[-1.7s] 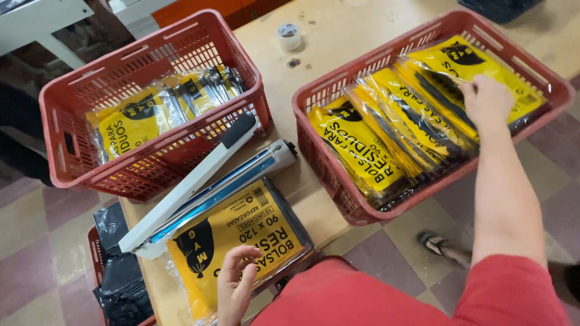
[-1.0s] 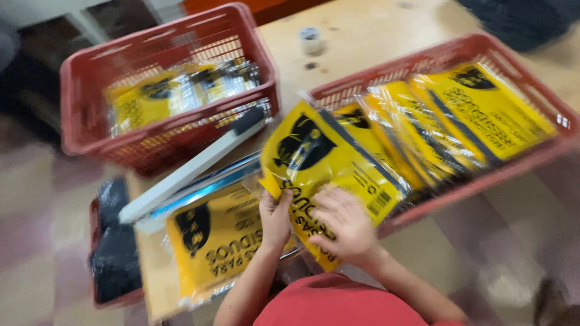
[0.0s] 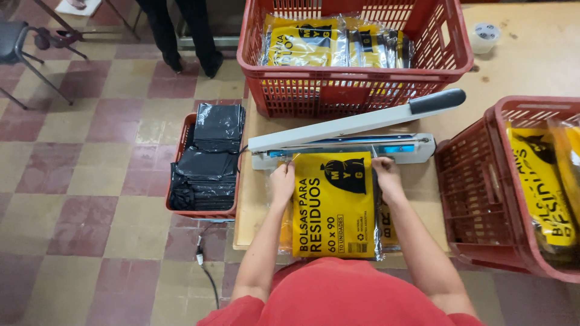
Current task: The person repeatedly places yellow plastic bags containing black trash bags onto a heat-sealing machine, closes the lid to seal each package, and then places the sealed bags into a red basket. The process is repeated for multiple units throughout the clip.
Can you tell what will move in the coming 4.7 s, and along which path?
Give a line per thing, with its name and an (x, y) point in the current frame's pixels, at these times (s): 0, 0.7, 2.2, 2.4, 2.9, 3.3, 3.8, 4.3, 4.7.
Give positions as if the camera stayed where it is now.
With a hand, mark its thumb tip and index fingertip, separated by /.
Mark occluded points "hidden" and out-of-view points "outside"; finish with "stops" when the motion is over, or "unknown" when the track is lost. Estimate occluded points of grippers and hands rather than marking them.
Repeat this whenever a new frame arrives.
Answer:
white heat sealer lid with black handle: (355, 122) (355, 122) (346, 140) (347, 139) (348, 140) (347, 139) (347, 138) (348, 140) (342, 144)
yellow 60x90 trash bag package: (333, 206) (332, 198) (333, 186) (334, 187) (334, 192) (334, 192) (334, 191) (332, 193) (332, 201)
left hand: (292, 162)/(294, 170) (287, 159)/(288, 160) (304, 166)/(303, 174) (303, 167)/(302, 177) (302, 169)/(301, 179) (301, 168)/(299, 179) (301, 168)/(299, 178) (297, 168)/(297, 180) (291, 172)/(298, 180)
right hand: (369, 158)/(370, 159) (370, 146)/(374, 147) (347, 123)/(360, 128) (347, 123)/(361, 128) (348, 125)/(360, 128) (347, 124)/(360, 128) (347, 123)/(360, 126) (347, 124)/(360, 126) (350, 125)/(364, 134)

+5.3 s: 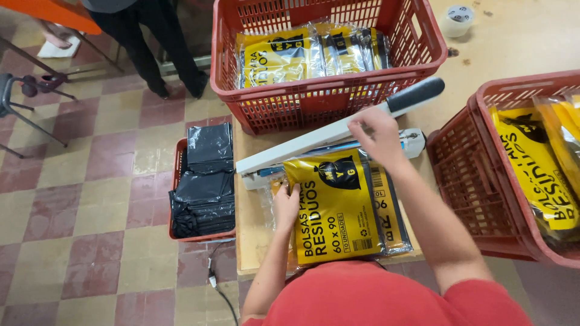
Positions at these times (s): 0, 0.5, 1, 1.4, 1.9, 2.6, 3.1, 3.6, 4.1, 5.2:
white heat sealer lid with black handle: (339, 129) (338, 130) (338, 130) (338, 130) (333, 137) (328, 147) (329, 148) (329, 149) (329, 147) (334, 134)
yellow 60x90 trash bag package: (332, 206) (339, 206) (334, 204) (338, 202) (335, 202) (335, 217) (335, 217) (335, 219) (336, 210) (357, 191)
left hand: (301, 186)/(297, 185) (300, 183)/(301, 179) (289, 180)/(289, 180) (283, 179)/(286, 181) (281, 179)/(288, 188) (297, 182)/(297, 191) (300, 180)/(298, 193) (306, 186)/(303, 196) (312, 193)/(305, 201) (325, 217)/(323, 205)
right hand: (346, 123)/(348, 128) (365, 163)/(368, 161) (362, 154)/(364, 149) (360, 144)/(373, 142) (330, 120)/(345, 123) (324, 136)/(341, 134) (323, 136)/(343, 135) (324, 137)/(342, 135) (326, 138)/(343, 137) (391, 195)/(402, 179)

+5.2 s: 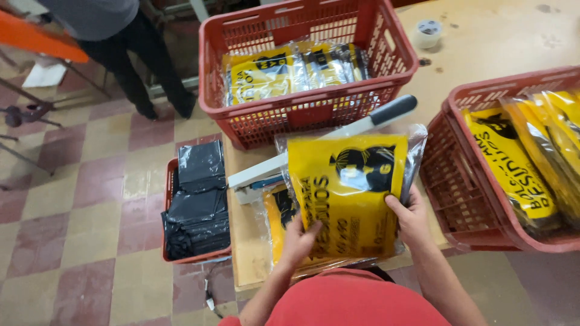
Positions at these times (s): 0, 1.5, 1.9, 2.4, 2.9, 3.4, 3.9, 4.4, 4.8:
white heat sealer lid with black handle: (323, 141) (323, 141) (323, 141) (323, 141) (323, 141) (323, 141) (315, 155) stops
yellow 60x90 trash bag package: (350, 197) (329, 63) stops
yellow 60x90 trash bag package: hidden outside (516, 147) (356, 210) (328, 214) (325, 211) (325, 214) stops
left hand: (320, 224)/(317, 212) (550, 198)/(550, 176) (475, 165)/(466, 142) (323, 202)/(321, 207) (276, 184)/(279, 186) (274, 183)/(279, 186) (273, 182)/(282, 190) (286, 199)/(292, 207) (288, 200)/(291, 210)
right hand: (382, 197)/(390, 181) outside (494, 198)/(509, 175) (367, 198)/(371, 183) (353, 163)/(352, 164) (350, 150)/(355, 151) (315, 138)/(328, 142) (312, 145)/(329, 147) (312, 146)/(330, 147)

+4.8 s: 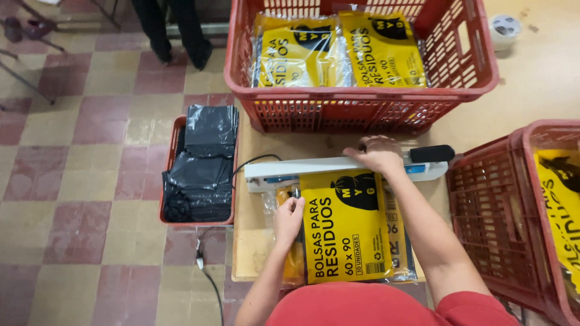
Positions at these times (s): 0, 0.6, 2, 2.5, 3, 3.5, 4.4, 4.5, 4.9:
white heat sealer lid with black handle: (349, 163) (348, 162) (371, 169) stops
yellow 60x90 trash bag package: (344, 226) (341, 224) (348, 213) (338, 231) (302, 96) (301, 69) stops
yellow 60x90 trash bag package: hidden hidden hidden hidden hidden outside outside outside (573, 278)
left hand: (304, 199)/(305, 209) (309, 209)/(306, 216) (322, 217)/(320, 215) (318, 254)/(317, 258) (250, 94)/(258, 99) (504, 211)/(519, 191) outside (579, 253)/(563, 226) (506, 306)/(497, 308)
right hand: (344, 148)/(362, 150) (344, 148)/(360, 148) (381, 190)/(390, 183) (375, 227)/(376, 199) (496, 275)/(502, 270) outside outside (540, 281)/(544, 279) outside

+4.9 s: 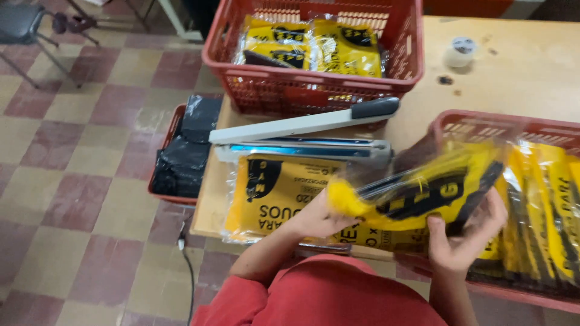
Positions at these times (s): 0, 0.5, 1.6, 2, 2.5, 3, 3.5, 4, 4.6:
white heat sealer lid with black handle: (304, 122) (304, 122) (291, 114) (295, 132) (293, 132) (297, 133) (297, 133) (300, 121) (295, 125)
yellow 60x90 trash bag package: (417, 195) (301, 198) stops
left hand: (364, 213)/(358, 215) (255, 166)/(259, 167) (242, 147)/(250, 152) (244, 149)/(251, 159) (260, 155)/(257, 166) (264, 158)/(257, 169) (263, 156)/(258, 167) (266, 161)/(262, 165) (251, 152)/(255, 149)
right hand: (435, 218)/(493, 189) (312, 178)/(320, 172) (287, 103)/(295, 103) (293, 120)/(308, 126) (286, 124)/(307, 125) (288, 125)/(308, 127) (289, 126)/(308, 129) (295, 112)/(298, 108) (316, 176)/(322, 166)

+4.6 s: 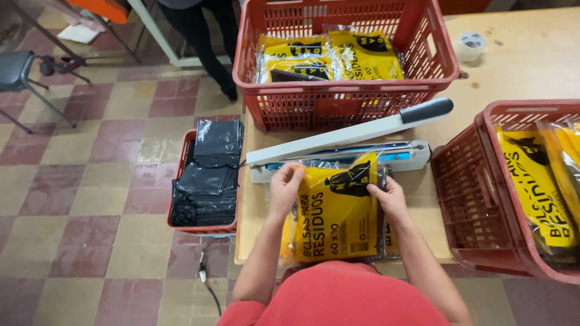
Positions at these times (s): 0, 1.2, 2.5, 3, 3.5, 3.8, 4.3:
yellow 60x90 trash bag package: (337, 210) outside (368, 57) stops
yellow 60x90 trash bag package: hidden hidden outside (474, 198) (359, 205) (338, 205) (336, 210)
left hand: (304, 172)/(307, 169) outside outside/(570, 193) (429, 189)/(434, 191) (331, 192)/(333, 188) (313, 190)/(298, 187) (290, 178)/(294, 184)
right hand: (366, 187)/(370, 177) (576, 237)/outside (568, 223)/(565, 223) (456, 243)/(457, 234) (381, 184)/(379, 176) (365, 185)/(370, 178) (363, 165)/(367, 167)

